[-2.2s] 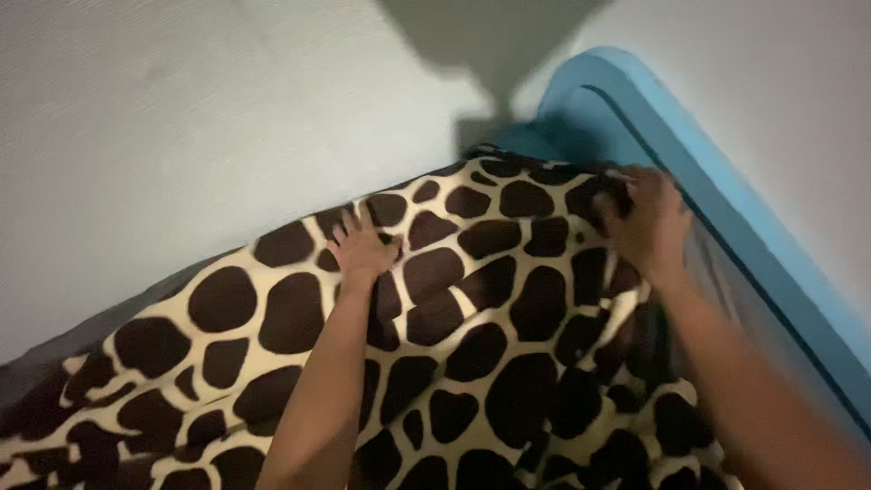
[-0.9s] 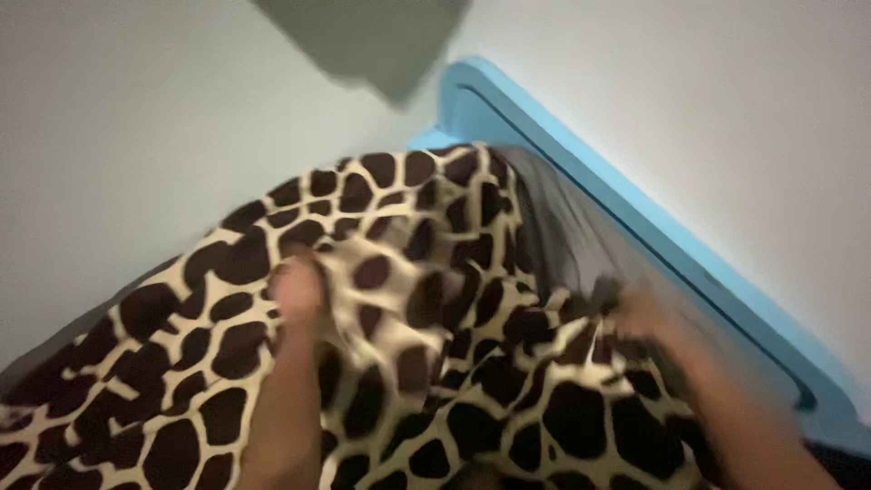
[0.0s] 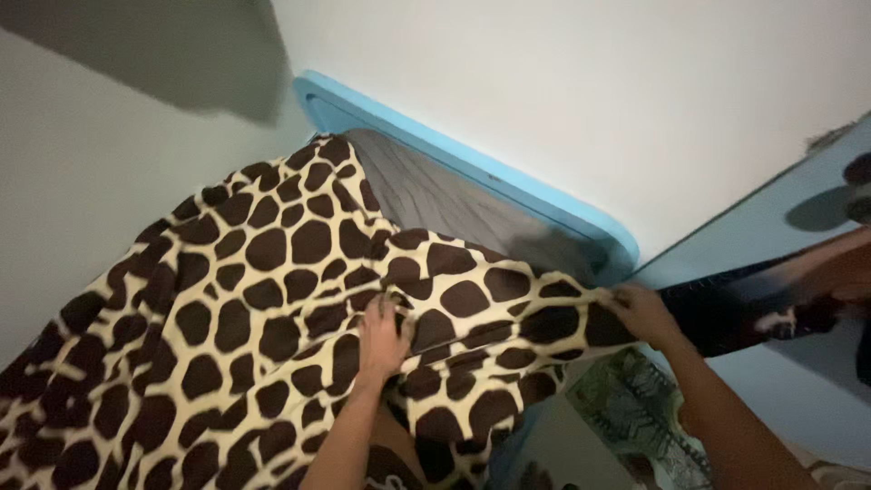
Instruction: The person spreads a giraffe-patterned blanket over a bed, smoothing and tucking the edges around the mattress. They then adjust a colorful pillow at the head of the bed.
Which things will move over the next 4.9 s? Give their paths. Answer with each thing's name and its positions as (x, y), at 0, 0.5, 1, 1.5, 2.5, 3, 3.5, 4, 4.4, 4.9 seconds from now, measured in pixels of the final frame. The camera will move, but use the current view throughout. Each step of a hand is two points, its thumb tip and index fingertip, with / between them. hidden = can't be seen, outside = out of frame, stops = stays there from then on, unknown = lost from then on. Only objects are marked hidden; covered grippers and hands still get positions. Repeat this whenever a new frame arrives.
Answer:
giraffe-patterned blanket: (272, 340) (265, 354) (261, 350) (265, 405) (287, 425) (255, 437) (251, 417) (214, 428) (180, 397) (184, 395)
left hand: (408, 319)/(391, 299) (411, 350)/(426, 323) (431, 377)/(407, 356) outside/(354, 481) outside outside outside outside outside (15, 422)/outside
right hand: (604, 298)/(611, 294) (611, 319)/(601, 304) (576, 303)/(605, 267) (540, 366)/(521, 330) (500, 431)/(497, 403) (399, 481)/(392, 428) (339, 479)/(337, 451) (218, 417)/(214, 391) (209, 319)/(207, 304) (215, 283)/(204, 260)

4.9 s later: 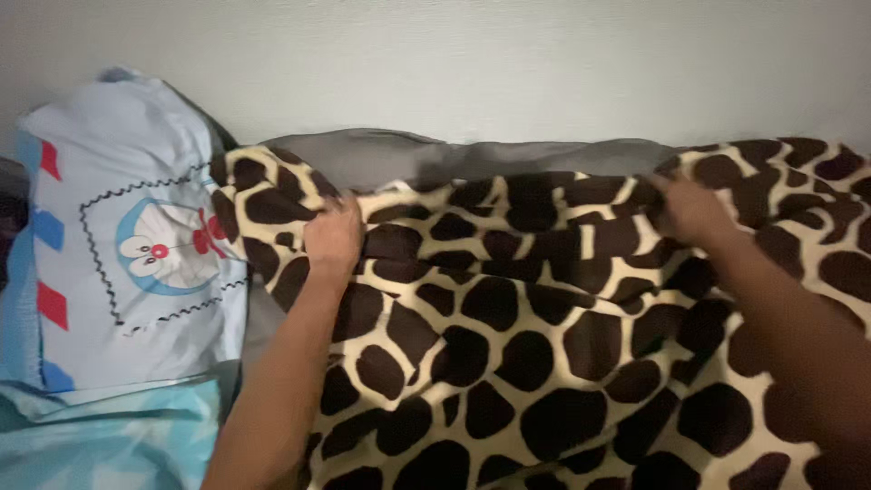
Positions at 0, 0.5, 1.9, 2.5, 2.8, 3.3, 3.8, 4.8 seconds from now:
giraffe-patterned blanket: (544, 333) (520, 309) (504, 316) (467, 322) (467, 324) (470, 323) (518, 323) (543, 293)
left hand: (357, 220)/(340, 181) (363, 158)/(332, 126) (387, 220)/(329, 195) (288, 184)/(282, 173) (340, 189)/(324, 187) (339, 179)/(327, 176) (449, 194)/(431, 198) (552, 154)/(515, 151)
right hand: (651, 210)/(659, 168) (655, 172)/(680, 136) (450, 178)/(471, 180) (400, 207)/(411, 173) (373, 216)/(411, 170) (399, 221)/(414, 186) (618, 163)/(632, 148) (658, 114)/(696, 99)

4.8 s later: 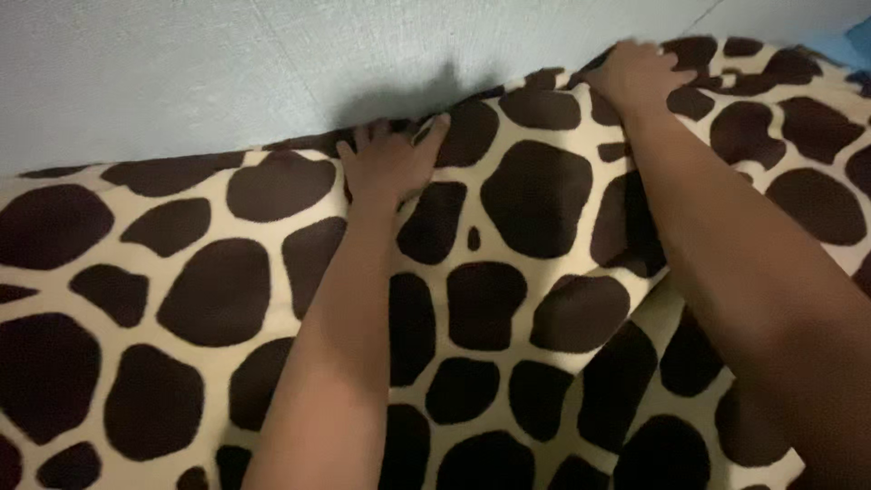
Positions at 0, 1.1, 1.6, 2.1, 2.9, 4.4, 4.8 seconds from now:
giraffe-patterned blanket: (456, 299) (467, 285) (459, 268) (471, 265) (463, 268) (481, 433) outside
left hand: (443, 122)/(407, 123) (404, 110)/(379, 99) (413, 119)/(383, 96) (419, 125)/(386, 100) (424, 112)/(401, 126) outside outside
right hand: (580, 74)/(623, 56) (623, 59)/(618, 46) (645, 62)/(650, 30) (591, 48)/(598, 48) (561, 63)/(565, 79) (472, 489)/(462, 425) outside/(475, 425)

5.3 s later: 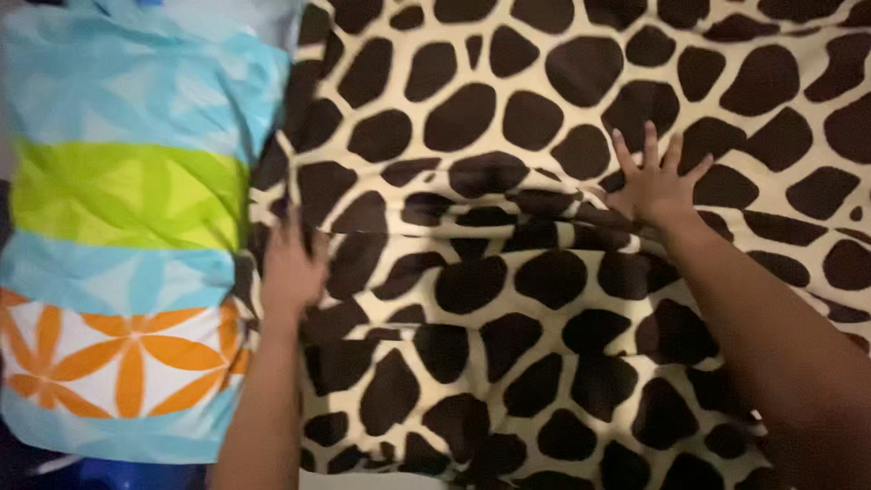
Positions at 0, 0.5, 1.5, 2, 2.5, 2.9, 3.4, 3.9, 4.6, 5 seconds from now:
giraffe-patterned blanket: (544, 225) (589, 219) (676, 247) (668, 281) (684, 235) (861, 216) outside outside outside outside
left hand: (323, 239)/(290, 207) (319, 385)/(267, 372) (379, 410)/(385, 407) (397, 473)/(389, 471) (551, 446)/(531, 425) outside outside outside outside outside
right hand: (585, 192)/(615, 134) (581, 370)/(606, 312) (866, 465)/outside outside outside outside outside outside outside outside

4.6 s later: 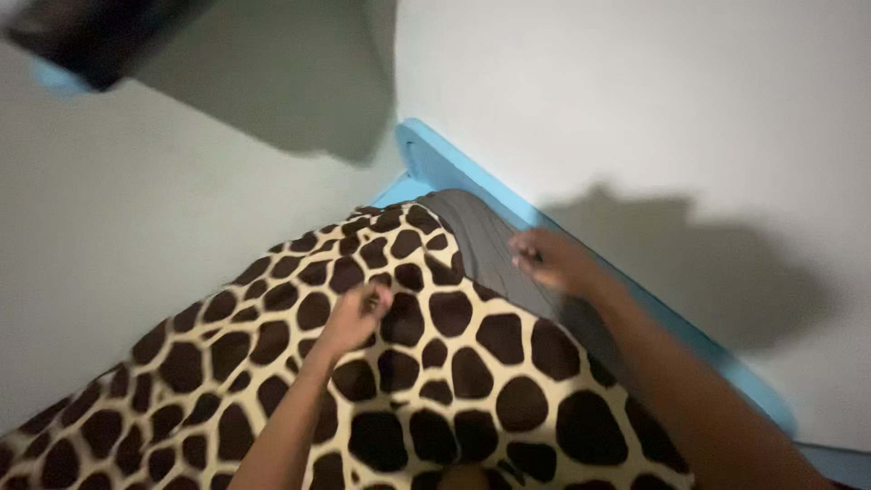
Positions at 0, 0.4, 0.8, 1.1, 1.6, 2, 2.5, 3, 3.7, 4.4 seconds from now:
giraffe-patterned blanket: (340, 374) (332, 321) (341, 301) (332, 299) (331, 303) (332, 289) (315, 306) (337, 354) (346, 343) (345, 279)
left hand: (393, 299)/(392, 298) (417, 224)/(419, 197) (361, 168)/(351, 156) (361, 211)/(358, 193) (357, 220)/(342, 202) (416, 228)/(408, 225) (436, 260)/(420, 240) (468, 319)/(433, 289) (477, 351)/(434, 314) (385, 200)/(367, 183)
right hand: (516, 264)/(512, 249) (503, 205)/(497, 188) (480, 196)/(471, 181) (471, 205)/(465, 189) (461, 209)/(459, 195) (460, 218)/(460, 202) (470, 204)/(468, 188) (475, 273)/(475, 242) (509, 234)/(491, 198) (506, 228)/(495, 196)

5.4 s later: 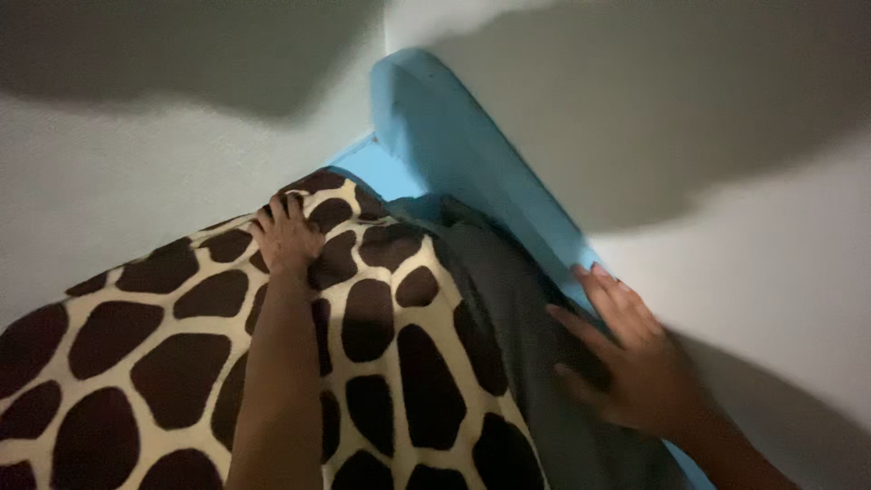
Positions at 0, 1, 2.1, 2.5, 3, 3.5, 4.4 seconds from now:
giraffe-patterned blanket: (259, 367) outside outside outside outside outside outside
left hand: (312, 226)/(290, 198) outside outside outside outside outside outside
right hand: (556, 374)/(551, 309) (598, 390)/(585, 300) outside outside outside outside outside

